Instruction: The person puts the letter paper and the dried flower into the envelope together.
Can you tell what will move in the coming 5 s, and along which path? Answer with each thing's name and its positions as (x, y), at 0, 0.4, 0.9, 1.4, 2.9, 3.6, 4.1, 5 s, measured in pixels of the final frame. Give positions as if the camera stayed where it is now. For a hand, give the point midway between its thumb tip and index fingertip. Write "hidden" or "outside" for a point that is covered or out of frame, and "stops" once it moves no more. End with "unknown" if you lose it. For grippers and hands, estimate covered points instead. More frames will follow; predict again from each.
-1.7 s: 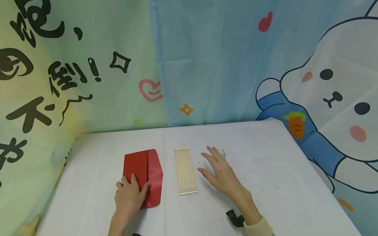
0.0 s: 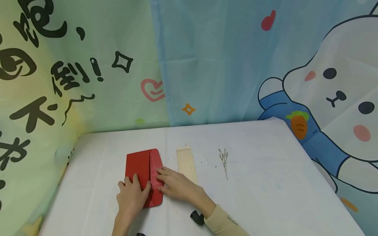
left hand: (152, 179) (151, 177) (155, 173) (160, 183) (161, 190) stops
right hand: (167, 179) (165, 182) (165, 183) (166, 184) (169, 177) (191, 166) (194, 168) (198, 163)

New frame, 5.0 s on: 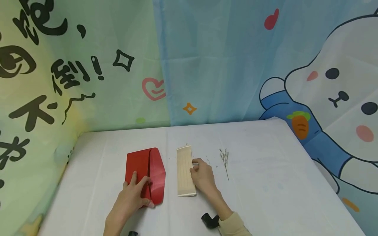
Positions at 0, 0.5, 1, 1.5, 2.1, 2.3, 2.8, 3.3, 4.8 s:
folded cream letter paper: (186, 171) (178, 172) (168, 173) (161, 174) (155, 174) (154, 174) (151, 175) (149, 175) hidden
right hand: (199, 163) (192, 164) (183, 165) (175, 165) (169, 167) (167, 167) (161, 170) (159, 170) (166, 168)

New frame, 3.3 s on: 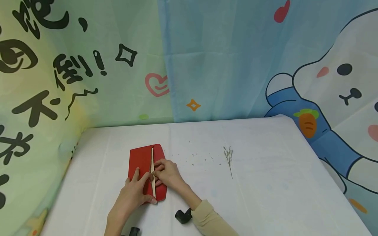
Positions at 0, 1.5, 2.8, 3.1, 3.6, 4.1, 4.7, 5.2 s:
right hand: (162, 168) (169, 165) (226, 154) (234, 154) (235, 156) (236, 157) (235, 159) (232, 160)

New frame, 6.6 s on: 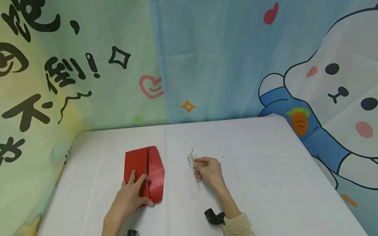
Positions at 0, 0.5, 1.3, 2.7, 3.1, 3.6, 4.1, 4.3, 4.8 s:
dried flower sprig: (194, 168) (186, 169) (168, 169) (152, 171) (149, 172) (147, 173) hidden hidden hidden
right hand: (202, 161) (194, 163) (177, 163) (160, 168) (158, 170) stops

